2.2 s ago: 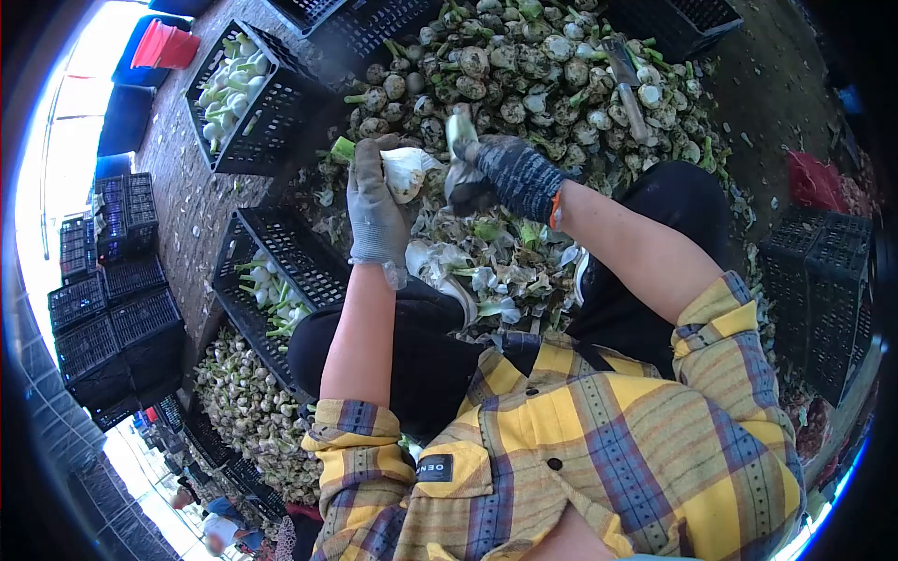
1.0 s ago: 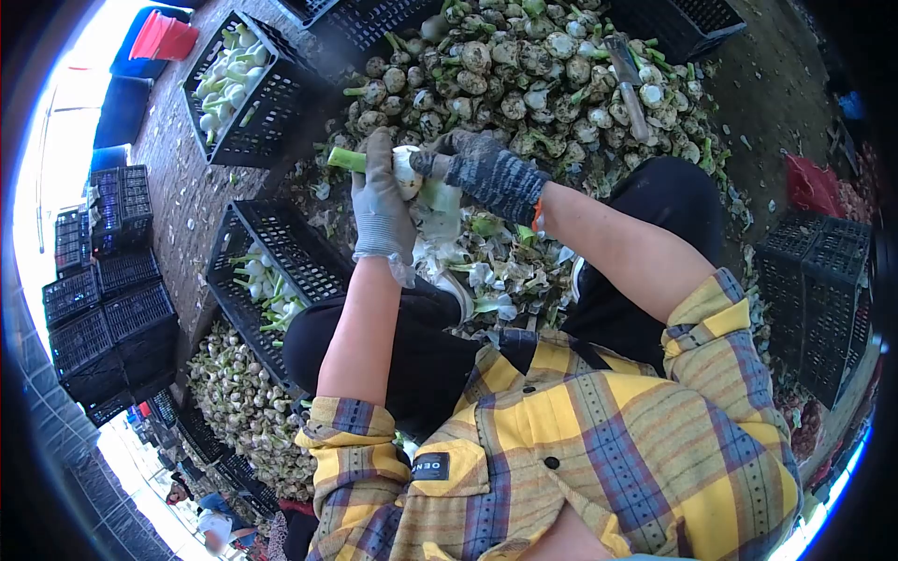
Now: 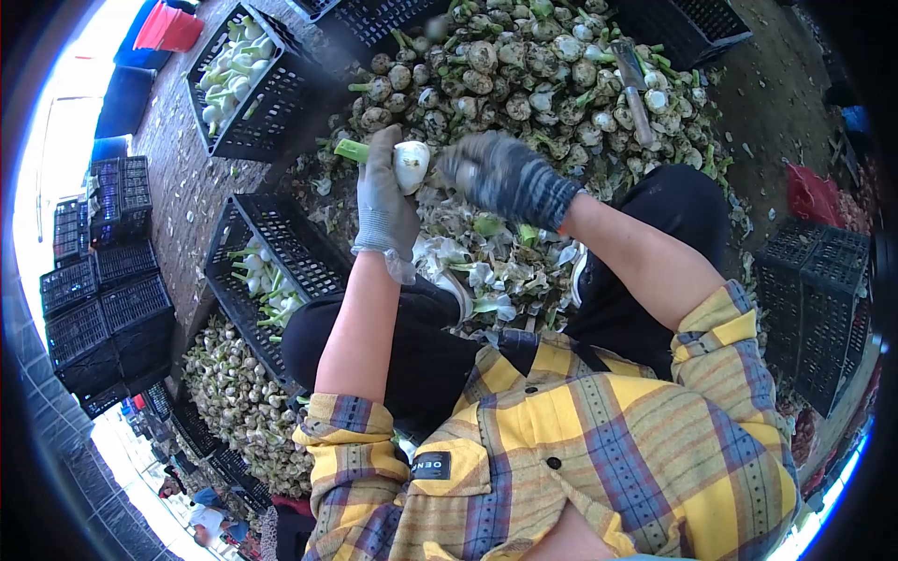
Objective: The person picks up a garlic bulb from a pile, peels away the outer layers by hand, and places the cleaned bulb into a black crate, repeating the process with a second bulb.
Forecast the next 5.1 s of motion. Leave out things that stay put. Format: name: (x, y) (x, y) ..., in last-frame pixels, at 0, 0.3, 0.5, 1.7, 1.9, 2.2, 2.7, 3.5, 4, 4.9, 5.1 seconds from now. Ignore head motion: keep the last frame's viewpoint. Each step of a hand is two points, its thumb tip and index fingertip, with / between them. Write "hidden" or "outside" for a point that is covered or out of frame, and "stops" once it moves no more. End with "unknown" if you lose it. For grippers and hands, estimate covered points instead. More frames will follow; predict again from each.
garlic bulb with green stem: (408, 165) (431, 158) (447, 161) (435, 154) (418, 151) (409, 150) (407, 155) (410, 159) (433, 167) (256, 215) (259, 282)
left hand: (379, 130)/(399, 134) (406, 122)/(420, 124) (414, 121)/(435, 125) (400, 119)/(425, 113) (376, 122)/(404, 121) (365, 127)/(398, 120) (372, 128)/(397, 128) (375, 131)/(405, 134) (402, 135)/(428, 134) (228, 195)/(254, 196) (237, 268)/(254, 265)
right hand: (450, 176)/(449, 167) (434, 121)/(447, 111) (458, 99)/(458, 106) (448, 108)/(454, 109) (449, 104)/(454, 105) (425, 150)/(431, 163) (423, 147)/(442, 150) (429, 159)/(429, 159) (429, 121)/(437, 111) (434, 193)/(437, 175) (446, 235)/(446, 213)

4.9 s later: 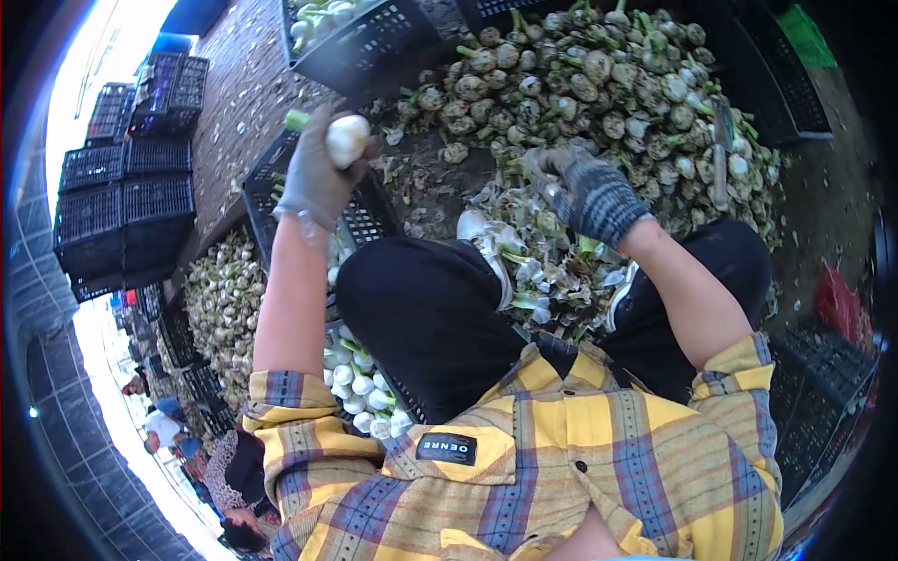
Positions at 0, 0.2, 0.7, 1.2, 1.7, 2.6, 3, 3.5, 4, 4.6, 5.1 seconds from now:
garlic bulb with green stem: (347, 139) (313, 210) outside hidden hidden hidden hidden hidden hidden hidden hidden
garlic bulb with green stem: (455, 151) (455, 151) (455, 151) (459, 146) (482, 116) (576, 131) (562, 131) (560, 139) (561, 130) (562, 131) (540, 124)
left hand: (323, 107)/(350, 119) (294, 190)/(313, 192) (303, 52)/(319, 52) (467, 148)/(454, 137) (482, 119)/(482, 101) (561, 101)/(556, 79) (558, 100)/(555, 82) (536, 92)/(561, 100) (547, 101)/(564, 117) (548, 101)/(564, 110) (520, 96)/(528, 101)
right hand: (543, 181)/(548, 164) (539, 225)/(541, 204) (526, 221)/(531, 201) (539, 221)/(535, 196) (546, 138)/(532, 144) (594, 119)/(577, 130) (580, 132)/(568, 128) (586, 136)/(581, 131) (593, 132)/(590, 128) (599, 132)/(581, 136) (608, 127)/(588, 123)

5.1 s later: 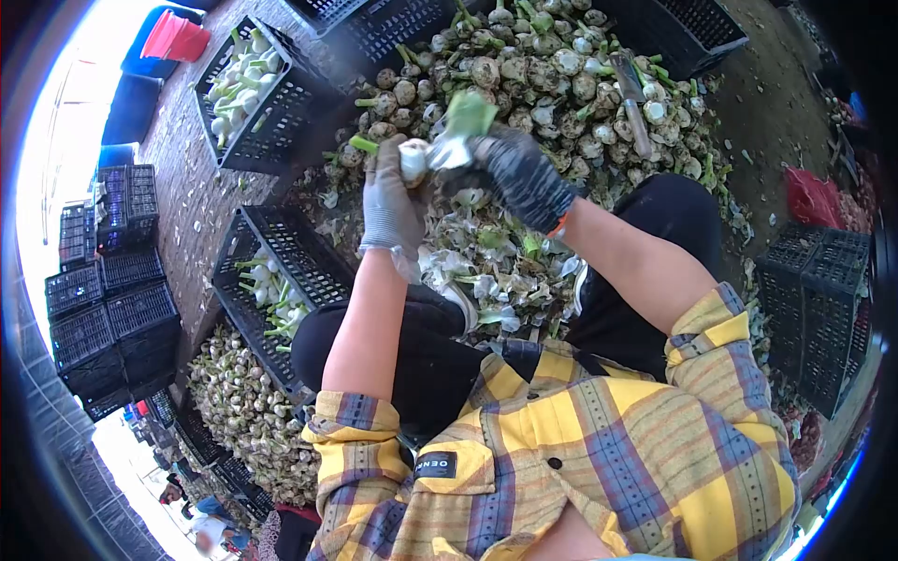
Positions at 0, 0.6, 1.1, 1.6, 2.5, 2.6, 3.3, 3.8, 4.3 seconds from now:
garlic bulb with green stem: (413, 160) (425, 179) (433, 178) (431, 170) (419, 173) (417, 173) (402, 172) (393, 174) (222, 266)
left hand: (391, 141)/(403, 141) (392, 150)/(424, 150) (408, 147)/(426, 142) (405, 146)/(417, 141) (379, 141)/(406, 139) (379, 140)/(406, 136) (367, 147)/(393, 140) (347, 160)/(380, 146) (243, 265)/(227, 265)
right hand: (471, 138)/(455, 142) (434, 160)/(431, 175) (451, 170)/(454, 165) (443, 169)/(450, 178) (460, 166)/(474, 163) (453, 143)/(446, 167) (475, 129)/(481, 126) (445, 177)/(451, 174) (451, 233)/(448, 222)

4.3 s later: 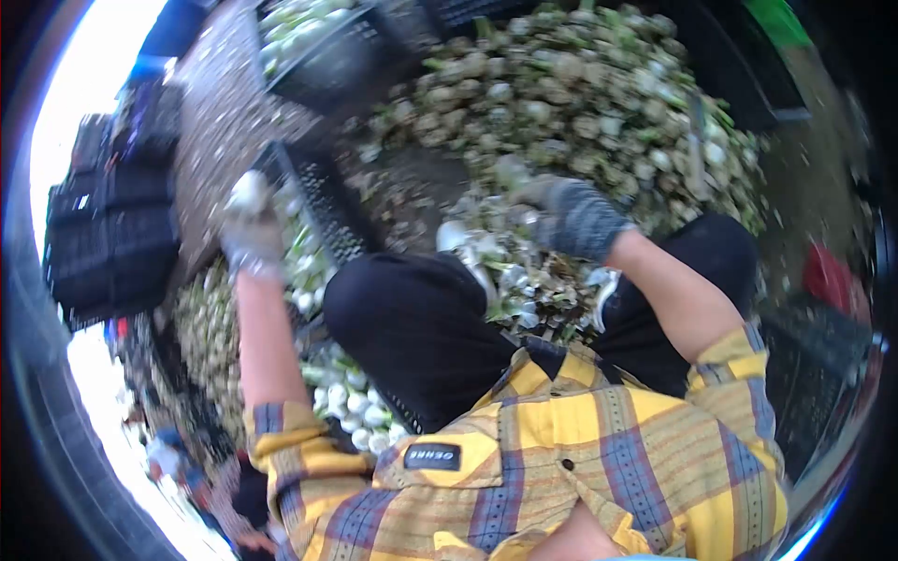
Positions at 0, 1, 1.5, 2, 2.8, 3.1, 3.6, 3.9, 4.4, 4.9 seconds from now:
garlic bulb with long green stem: hidden hidden hidden (454, 58) (588, 81) (609, 111) (574, 144) (563, 132) (560, 139) (552, 141)
left hand: (274, 198)/(255, 195) (642, 177)/(646, 157) (487, 112)/(472, 100) (455, 55)/(427, 60) (597, 73)/(590, 72) (621, 106)/(607, 95) (575, 108)/(552, 88) (553, 103)/(541, 84) (553, 110)/(538, 86) (539, 105)/(534, 93)
right hand: (522, 217)/(518, 204) (514, 219)/(514, 214) (539, 209)/(536, 199) (548, 200)/(540, 182) (583, 133)/(601, 102) (591, 133)/(604, 124) (571, 134)/(566, 128) (561, 120)/(566, 135) (564, 127)/(562, 125) (566, 137)/(571, 138)

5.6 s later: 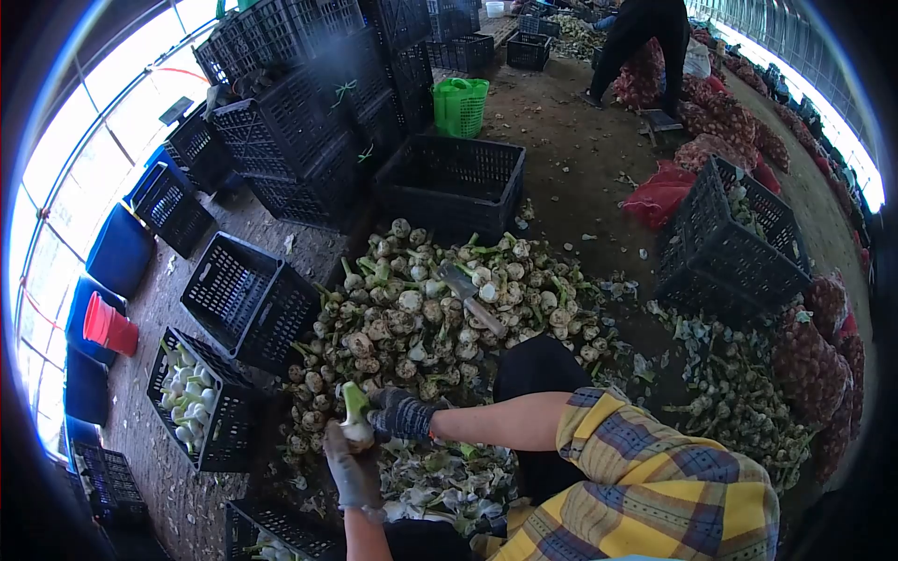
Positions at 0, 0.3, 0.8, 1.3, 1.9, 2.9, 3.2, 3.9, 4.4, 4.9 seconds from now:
garlic bulb with long green stem: (356, 435) (352, 436) (351, 442) (339, 446) (312, 456) (357, 462) (358, 466) (350, 448) (349, 451) (337, 461)
left hand: (335, 428)/(341, 417) (344, 431)/(343, 422) (329, 439)/(350, 424) (314, 440)/(320, 431) (287, 454)/(295, 441) (332, 446)/(338, 432) (339, 447)/(339, 436) (322, 442)/(325, 433) (323, 444)/(334, 438) (312, 452)/(314, 437)
right hand: (366, 418)/(362, 412) (368, 416)/(361, 418) (367, 423)/(363, 426) (365, 414)/(357, 419) (366, 426)/(369, 429) (366, 445)/(368, 443) (365, 455)/(372, 444) (366, 421)/(367, 412) (363, 442)/(362, 425) (344, 435)/(350, 447)

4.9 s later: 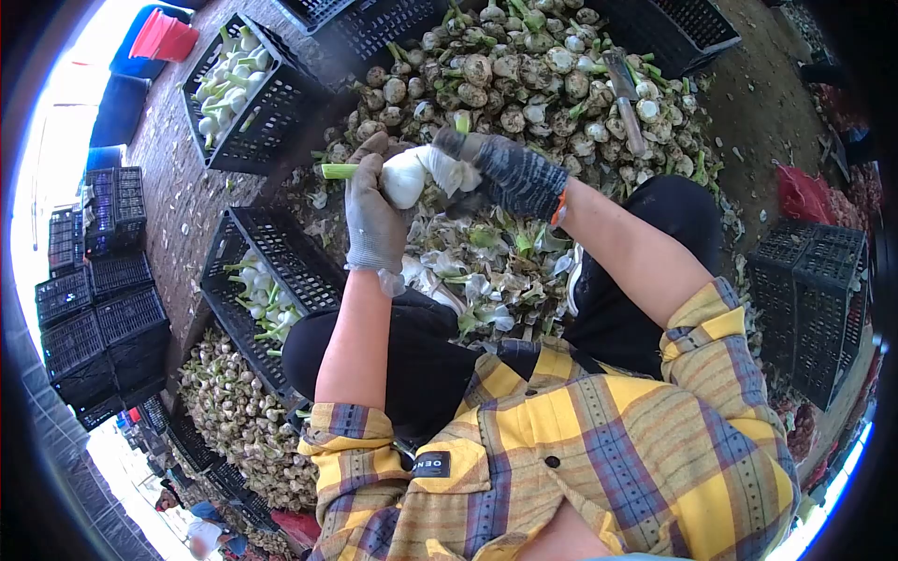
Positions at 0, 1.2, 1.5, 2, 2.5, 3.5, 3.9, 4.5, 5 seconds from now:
garlic bulb with long green stem: (403, 180) (410, 183) (415, 181) (414, 181) (410, 183) (401, 184) (408, 188) (403, 198) (192, 56)
left hand: (372, 155)/(384, 137) (378, 151)/(401, 152) (380, 149)/(399, 148) (381, 151)/(404, 148) (380, 157)/(406, 149) (375, 163)/(404, 158) (382, 167)/(407, 160) (376, 179)/(399, 179) (185, 106)/(206, 96)
right hand: (439, 144)/(433, 167) (443, 193)/(435, 178) (428, 166)/(426, 175) (426, 168)/(422, 172) (433, 189)/(430, 180) (445, 244)/(435, 230) (426, 211)/(412, 195) (448, 270)/(431, 246) (461, 250)/(439, 228)

